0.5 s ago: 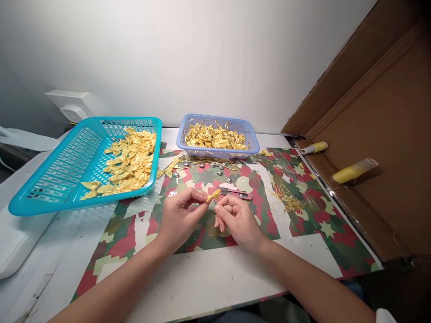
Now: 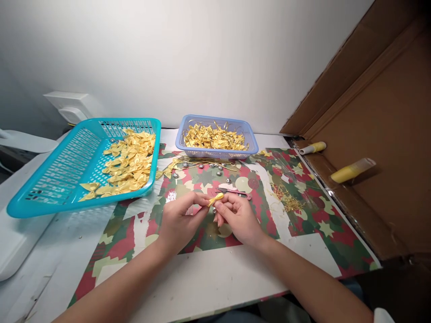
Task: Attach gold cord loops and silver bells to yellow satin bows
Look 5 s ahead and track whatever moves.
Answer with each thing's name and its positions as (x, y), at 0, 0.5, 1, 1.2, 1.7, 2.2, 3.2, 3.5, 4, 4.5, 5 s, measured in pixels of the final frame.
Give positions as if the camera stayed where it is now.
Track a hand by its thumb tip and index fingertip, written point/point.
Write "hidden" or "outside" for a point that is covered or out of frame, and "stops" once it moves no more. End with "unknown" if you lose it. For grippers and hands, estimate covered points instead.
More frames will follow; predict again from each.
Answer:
left hand: (207, 204)/(207, 209) (205, 200)/(204, 203) (205, 200)/(203, 203) (204, 200)/(202, 203) (205, 202)/(203, 205) (204, 203)/(205, 207) (200, 205)/(206, 207) (204, 203)/(210, 210) (211, 211)/(218, 216) stops
right hand: (214, 201)/(213, 208) (214, 204)/(217, 213) (215, 206)/(218, 214) (215, 206)/(218, 215) (214, 206)/(218, 215) (213, 206)/(218, 213) (216, 206)/(218, 215) (215, 206)/(214, 213) (219, 205)/(220, 217) (219, 205)/(216, 217) (217, 204)/(215, 216)

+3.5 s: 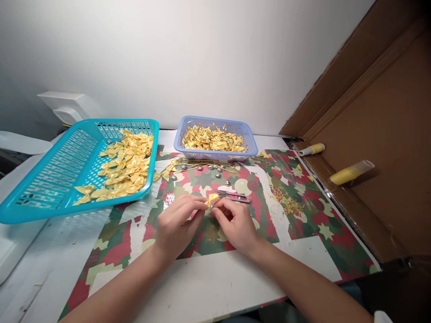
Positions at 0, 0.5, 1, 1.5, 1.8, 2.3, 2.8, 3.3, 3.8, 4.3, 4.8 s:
yellow satin bow: (211, 200) (214, 204) (214, 203) (213, 204) (212, 205) (210, 204) (210, 205) (212, 209) (210, 205) (208, 195) (205, 195)
left hand: (203, 207)/(209, 214) (210, 215)/(217, 219) (209, 214)/(215, 221) (207, 214)/(215, 220) (205, 212)/(211, 221) (205, 209)/(205, 210) (208, 209)/(205, 210) (205, 212)/(207, 214) (206, 205)/(210, 206) (204, 197)/(205, 197) (202, 197)/(203, 200)
right hand: (214, 209)/(213, 216) (218, 208)/(219, 221) (218, 208)/(215, 220) (216, 207)/(214, 220) (213, 208)/(213, 218) (212, 214)/(213, 195) (208, 218)/(211, 200) (213, 206)/(210, 207) (218, 196)/(214, 199) (208, 183)/(208, 184) (207, 191)/(203, 198)

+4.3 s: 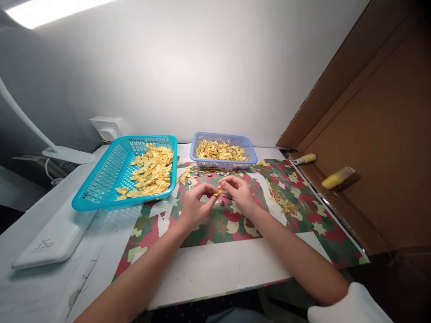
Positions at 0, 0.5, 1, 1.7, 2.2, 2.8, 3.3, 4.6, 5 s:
yellow satin bow: (220, 193) (217, 194) (217, 194) (219, 196) (216, 201) (217, 200) (225, 219) (223, 227) (223, 227)
small silver bell: (221, 203) (220, 203) (215, 205) (220, 200) (215, 204) (218, 204) hidden (222, 229) (222, 229)
thin threading wire: hidden hidden (223, 178) (232, 172) (229, 179) (232, 183) (233, 184) (220, 212) (220, 212)
left hand: (216, 195)/(217, 195) (215, 195)/(215, 197) (216, 195)/(218, 193) (221, 198)/(219, 203) (216, 199)/(219, 202) (220, 197)/(217, 202) (224, 216)/(227, 220) (213, 201)/(215, 200) (213, 201)/(215, 200)
right hand: (220, 183)/(220, 184) (219, 189)/(216, 194) (230, 166)/(229, 168) (242, 140)/(243, 148) (237, 155)/(237, 156) (244, 153)/(247, 155) (238, 157)/(239, 158) (240, 177)/(240, 178) (239, 178)/(239, 179)

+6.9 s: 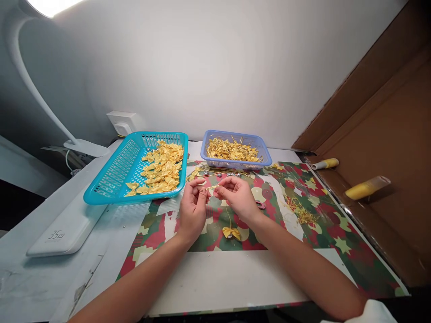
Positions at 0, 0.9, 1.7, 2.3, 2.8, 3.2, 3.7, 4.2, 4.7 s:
gold cord loop: (211, 189) (212, 190) (212, 190) (213, 192) (213, 190) (214, 188) (216, 192) (215, 196) (215, 198)
left hand: (206, 188)/(205, 182) (207, 190)/(206, 184) (208, 191)/(206, 185) (209, 191)/(208, 186) (208, 191)/(207, 185) (208, 190)/(206, 186) (209, 192)/(209, 188) (213, 195)/(213, 193) (213, 194)/(216, 198)

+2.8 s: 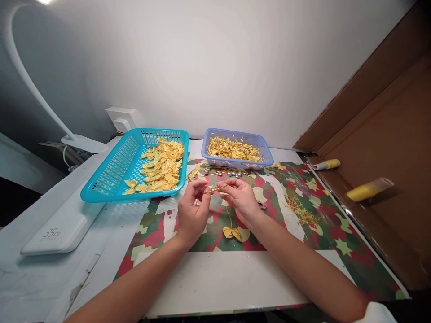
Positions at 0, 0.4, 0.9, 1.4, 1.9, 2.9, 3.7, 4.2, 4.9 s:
yellow satin bow: (232, 233) (232, 233) (232, 233) (232, 233) (232, 233) (232, 233) (232, 233) (234, 222) (235, 211)
thin threading wire: (229, 215) (229, 215) (229, 215) (229, 216) (229, 216) (229, 218) (229, 215) (231, 210) (245, 212)
gold cord loop: (214, 189) (215, 187) (216, 191) (216, 196) (216, 197) (223, 199) (231, 223) hidden hidden
left hand: (209, 190)/(207, 184) (208, 189)/(207, 185) (210, 191)/(210, 187) (214, 194)/(214, 193) (214, 193)/(216, 197) (221, 198)/(222, 198) (229, 225)/(216, 243) (235, 217)/(227, 223) (242, 218)/(233, 217)
right hand: (218, 183)/(223, 184) (221, 182)/(224, 184) (218, 184)/(223, 187) (219, 183)/(224, 187) (216, 188)/(220, 186) (225, 193)/(226, 197) (240, 222)/(244, 228) (237, 219)/(240, 224) (240, 215)/(242, 218)

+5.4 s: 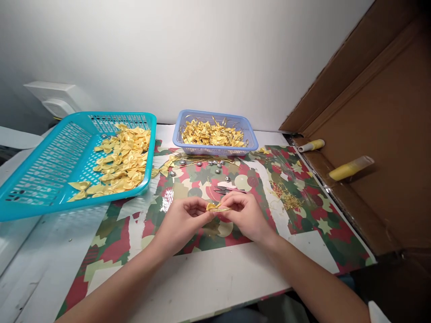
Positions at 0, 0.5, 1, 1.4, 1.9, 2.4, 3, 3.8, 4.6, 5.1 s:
yellow satin bow: (213, 207) (211, 209) (211, 218) (212, 216) (207, 208) (206, 203) (207, 202) (210, 205) (211, 211) (222, 239)
thin threading wire: (223, 209) (217, 206) (212, 204) (214, 208) (218, 217) (207, 240) (232, 227) (231, 237) (233, 231) hidden
gold cord loop: hidden hidden hidden (208, 207) hidden hidden hidden (206, 216) (197, 217) (207, 248)
left hand: (222, 212)/(216, 214) (214, 214)/(206, 217) (211, 227)/(208, 231) (211, 220)/(204, 223) (208, 213)/(200, 217) (206, 206)/(196, 213) (210, 204)/(204, 207) (211, 207)/(207, 212) (213, 213)/(199, 217) (225, 241)/(220, 242)
right hand: (217, 211)/(220, 214) (217, 217)/(214, 219) (218, 218)/(223, 227) (215, 208)/(220, 216) (232, 210)/(231, 224) (216, 251)/(220, 263) (287, 233)/(277, 242) (257, 226)/(253, 232) (259, 215)/(258, 221) (215, 193)/(219, 198)

